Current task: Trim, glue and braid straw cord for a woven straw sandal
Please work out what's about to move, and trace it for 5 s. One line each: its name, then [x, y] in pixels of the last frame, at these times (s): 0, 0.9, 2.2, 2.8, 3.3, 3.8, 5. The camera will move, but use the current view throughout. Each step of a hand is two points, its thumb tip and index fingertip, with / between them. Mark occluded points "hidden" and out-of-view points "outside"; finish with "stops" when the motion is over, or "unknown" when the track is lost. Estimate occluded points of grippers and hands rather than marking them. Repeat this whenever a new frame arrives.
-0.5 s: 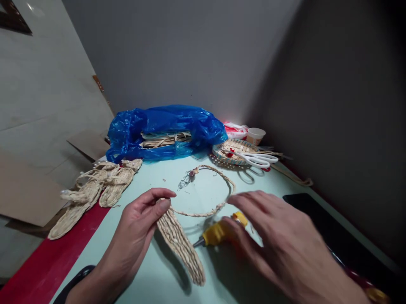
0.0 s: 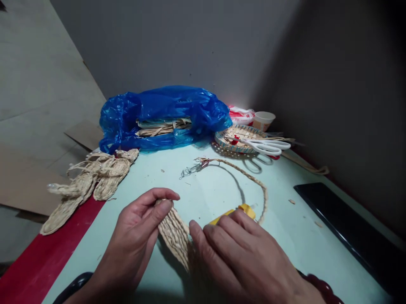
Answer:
woven straw sole with braided cord: [176, 236] [176, 238] [184, 246] [184, 244] [182, 246] [188, 230] [203, 256]
left hand: [177, 199]/[174, 196] [174, 198]/[173, 197] [179, 208]/[181, 212] [187, 213]/[184, 216] [194, 219]/[190, 217] [156, 193]/[177, 193] [204, 227]/[213, 213]
right hand: [207, 238]/[192, 228] [186, 262]/[186, 230] [203, 259]/[197, 227] [200, 261]/[193, 224] [195, 265]/[192, 230] [204, 249]/[200, 218] [208, 237]/[220, 243]

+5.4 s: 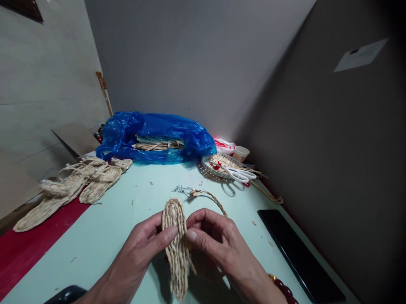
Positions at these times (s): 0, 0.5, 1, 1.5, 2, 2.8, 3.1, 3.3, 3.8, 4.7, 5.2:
woven straw sole with braided cord: [176, 247] [178, 241] [171, 233] [167, 230] [165, 229] [163, 250] [168, 245] [160, 235] [149, 222] [174, 242] [169, 240]
left hand: [182, 222]/[188, 212] [184, 226]/[187, 218] [178, 217]/[182, 202] [174, 217]/[176, 205] [173, 217]/[171, 210] [165, 226]/[172, 219] unknown
right hand: [182, 233]/[188, 235] [182, 231]/[189, 238] [196, 222]/[192, 215] [192, 229]/[182, 232] [176, 252]/[174, 234] [180, 255]/[171, 238] [184, 246]/[176, 223] [204, 220]/[195, 219] [211, 211]/[202, 208] [201, 226]/[190, 221] [202, 229]/[191, 218]

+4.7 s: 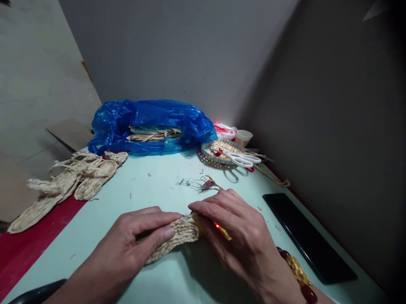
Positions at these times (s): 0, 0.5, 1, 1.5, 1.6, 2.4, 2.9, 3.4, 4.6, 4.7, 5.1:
woven straw sole with braided cord: [173, 236] [166, 234] [162, 233] [176, 244] [179, 243] [175, 253] [172, 253] [170, 244] [185, 230] [185, 229] [181, 220]
left hand: [176, 227]/[188, 218] [174, 220]/[181, 210] [174, 215]/[177, 209] [192, 205]/[194, 209] [193, 201]/[195, 203] [188, 200]/[178, 199] [179, 196]/[168, 197] [176, 193]/[166, 199] [179, 200]/[172, 208] [179, 198]/[172, 206] [175, 195]/[166, 201]
right hand: [200, 218]/[189, 213] [202, 220]/[189, 210] [196, 218]/[187, 199] [207, 213]/[189, 198] [209, 211]/[190, 196] [206, 220]/[191, 208] [196, 242]/[184, 218] [185, 252]/[177, 219] [200, 216]/[186, 214] [203, 213]/[189, 213] [209, 212]/[192, 207]

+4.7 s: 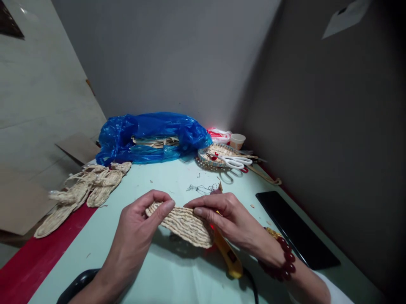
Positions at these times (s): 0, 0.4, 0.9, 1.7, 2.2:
yellow hot glue gun: [221, 241] [221, 241] [221, 241] [188, 236] [182, 247]
woven straw sole with braided cord: [181, 225] [177, 217] [157, 194] [166, 189] [172, 185]
left hand: [175, 199]/[170, 207] [171, 196]/[164, 202] [150, 179]/[146, 184] unknown
right hand: [196, 210]/[184, 211] [200, 209]/[186, 206] [189, 186]/[178, 180] [205, 252]/[200, 243] [222, 188]/[212, 175]

